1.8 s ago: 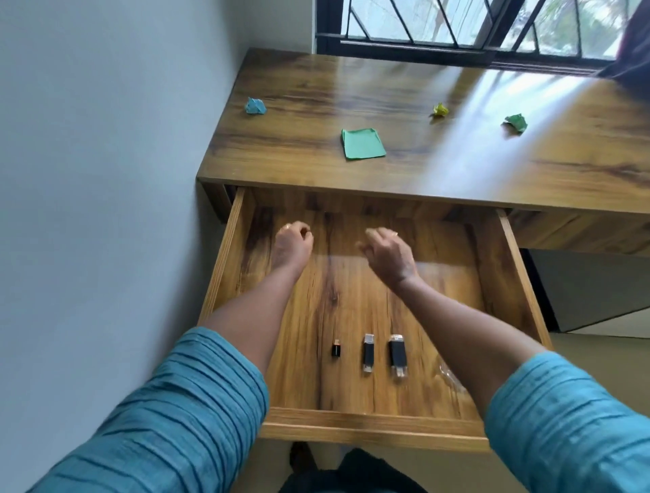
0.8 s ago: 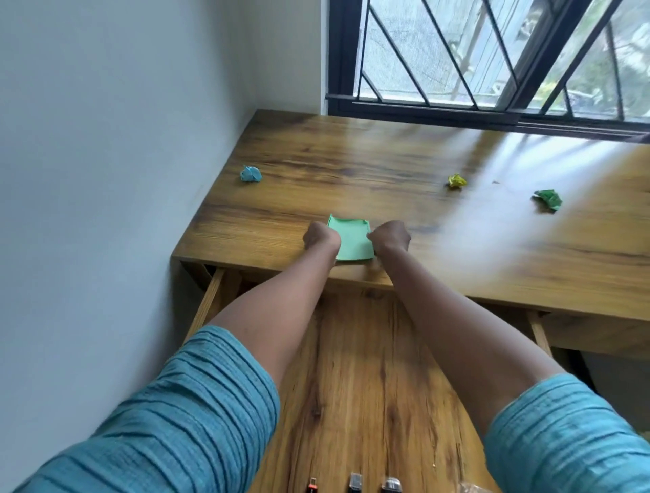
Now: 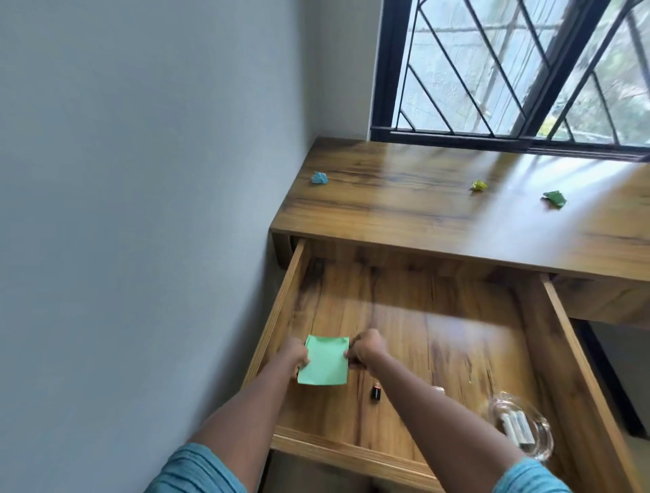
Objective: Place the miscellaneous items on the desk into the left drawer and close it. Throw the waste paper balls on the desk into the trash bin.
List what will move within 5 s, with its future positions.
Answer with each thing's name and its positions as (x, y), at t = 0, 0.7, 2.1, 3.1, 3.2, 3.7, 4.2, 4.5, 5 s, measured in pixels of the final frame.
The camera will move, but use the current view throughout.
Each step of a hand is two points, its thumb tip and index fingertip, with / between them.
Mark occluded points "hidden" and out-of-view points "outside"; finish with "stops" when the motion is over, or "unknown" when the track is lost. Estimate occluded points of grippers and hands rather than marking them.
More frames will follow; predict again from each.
green sticky note pad with curled edges: (324, 361) (327, 392) (359, 255) (359, 255) (359, 255) hidden hidden hidden hidden
wooden desk drawer: (411, 371) (411, 371) (408, 363) (405, 297) (405, 291) (404, 278) (406, 273) stops
left hand: (301, 366)/(306, 357) (300, 379)/(296, 363) (333, 427)/(322, 425) (353, 262)/(343, 283) (356, 245)/(343, 272) (371, 233)/(351, 256) (372, 238)/(346, 258) (366, 241)/(338, 234) (329, 194)/(324, 190)
right hand: (346, 356)/(348, 353) (353, 384)/(351, 383) (488, 470)/outside (470, 299)/(505, 310) (475, 292)/(503, 302) (465, 247)/(490, 280) (467, 250)/(478, 273) (477, 237)/(482, 245) (453, 203)/(469, 189)

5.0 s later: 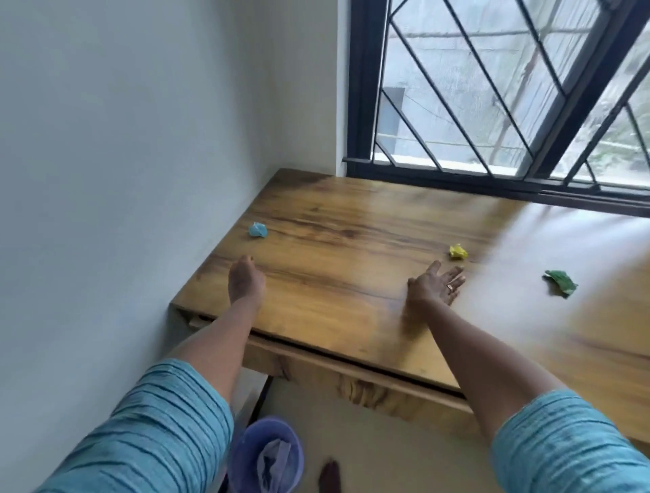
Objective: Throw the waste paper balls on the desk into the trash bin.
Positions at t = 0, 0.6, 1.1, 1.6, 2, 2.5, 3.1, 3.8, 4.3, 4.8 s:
crumpled blue paper ball: (258, 231) (268, 233) (239, 281) (189, 382) (197, 470) (247, 481) outside hidden hidden hidden
crumpled yellow paper ball: (458, 252) (391, 260) (329, 267) (239, 372) (235, 444) (260, 457) (258, 492) stops
left hand: (247, 267)/(246, 258) (269, 234)/(260, 223) (245, 284)/(232, 273) (195, 387)/(183, 371) (201, 473)/(195, 458) (251, 483)/(248, 477) outside/(249, 491) (292, 464)/(284, 418) (561, 485)/(542, 420) (628, 380)/(610, 335)
right hand: (415, 283)/(440, 264) (432, 247)/(433, 245) (333, 271)/(328, 266) (246, 370)/(240, 383) (245, 442)/(245, 453) (258, 457)/(256, 461) (274, 475)/(272, 486) (333, 477)/(333, 468) outside/(580, 485) outside

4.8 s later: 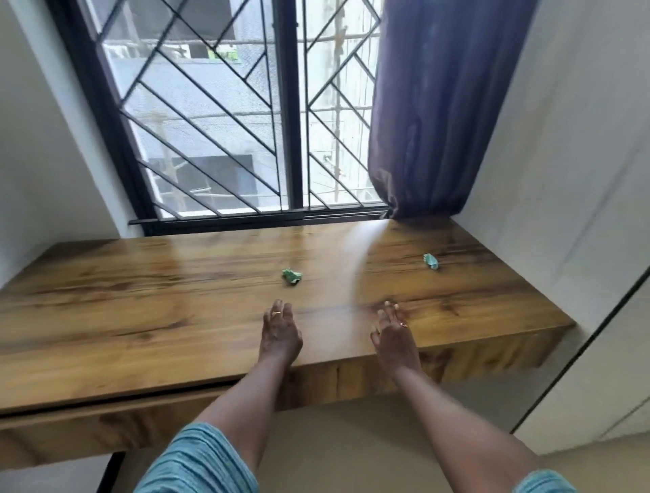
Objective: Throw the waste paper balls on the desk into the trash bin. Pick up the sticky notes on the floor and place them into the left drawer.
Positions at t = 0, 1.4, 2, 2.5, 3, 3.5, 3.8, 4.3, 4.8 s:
crumpled green paper ball: (291, 276) (293, 296) (162, 403) outside outside outside outside outside hidden
crumpled teal paper ball: (431, 261) (375, 256) (193, 341) outside outside hidden hidden hidden hidden
left hand: (293, 324)/(284, 299) (307, 286)/(300, 286) (176, 387)/(166, 389) outside outside outside outside outside outside
right hand: (375, 326)/(383, 304) (375, 269)/(368, 268) (208, 365)/(187, 362) outside outside outside outside outside outside

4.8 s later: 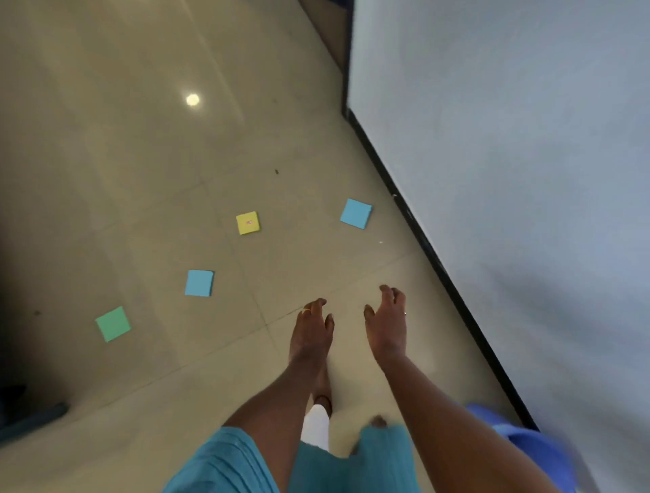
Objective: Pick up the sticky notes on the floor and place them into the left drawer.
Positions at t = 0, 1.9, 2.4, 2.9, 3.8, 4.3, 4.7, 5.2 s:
yellow sticky note pad: (248, 223) (292, 214) (344, 248) (508, 470) hidden hidden hidden hidden
blue sticky note pad: (355, 213) (354, 220) (395, 252) outside hidden hidden hidden hidden
left hand: (329, 312)/(324, 298) (308, 212)/(283, 219) (337, 241)/(330, 248) (491, 476)/(486, 446) unknown
right hand: (370, 305)/(382, 285) (349, 223)/(358, 220) (395, 262)/(402, 255) outside unknown

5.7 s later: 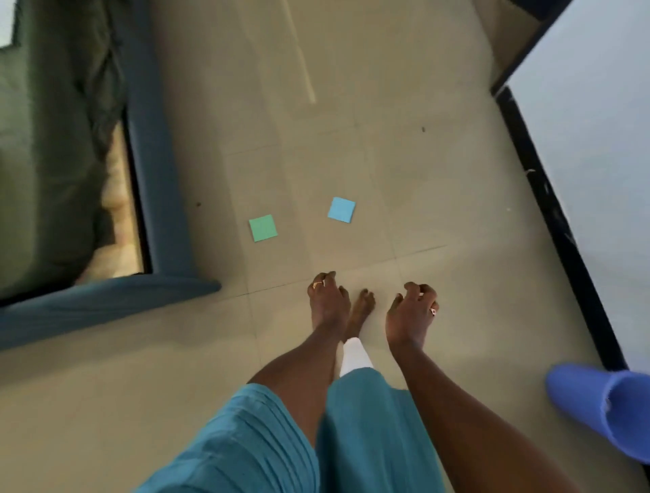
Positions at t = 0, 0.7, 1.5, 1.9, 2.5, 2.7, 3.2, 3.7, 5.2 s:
blue sticky note pad: (341, 209) (341, 209) (346, 217) (349, 222) (467, 258) (543, 297) outside outside outside
green sticky note pad: (263, 228) (263, 228) (264, 229) (292, 225) (437, 209) (518, 231) outside outside outside
left hand: (336, 287)/(330, 271) (257, 233)/(250, 234) (263, 233)/(252, 236) (289, 231)/(280, 228) (422, 211)/(420, 200) (495, 228)/(496, 217) outside outside outside
right hand: (403, 297)/(407, 286) (344, 215)/(348, 216) unknown

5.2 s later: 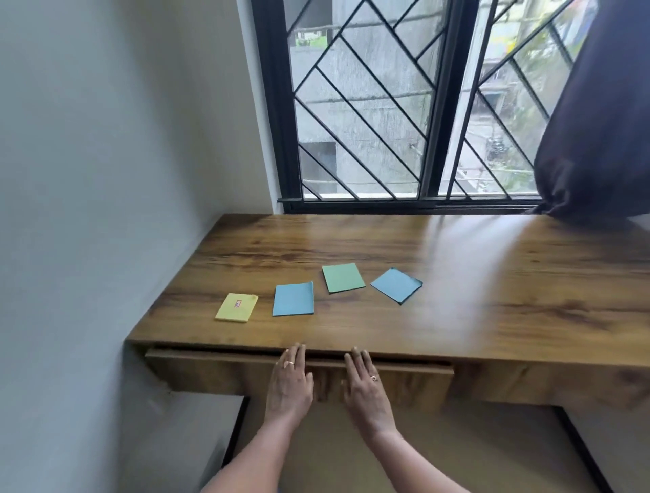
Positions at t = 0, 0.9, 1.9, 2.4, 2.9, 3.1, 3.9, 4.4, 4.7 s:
wooden desk drawer: (300, 376) (297, 392) (294, 456) (294, 477) (295, 442) stops
yellow sticky note pad: (237, 307) (237, 307) (237, 307) (237, 307) (237, 307) (237, 307) (242, 304) (261, 335) (318, 414)
blue sticky note pad: (294, 299) (294, 299) (294, 299) (294, 299) (294, 299) (294, 299) (296, 304) (315, 331) (372, 413)
left hand: (311, 365)/(299, 335) (304, 395)/(291, 391) outside outside outside (215, 388)/(212, 387) (253, 309)/(219, 291) (267, 359)/(243, 310) (316, 453)/(311, 378)
right hand: (345, 393)/(343, 381) (323, 395)/(329, 398) outside outside outside (291, 400)/(292, 409) (283, 311)/(322, 309) (325, 341)/(336, 329) (385, 423)/(394, 408)

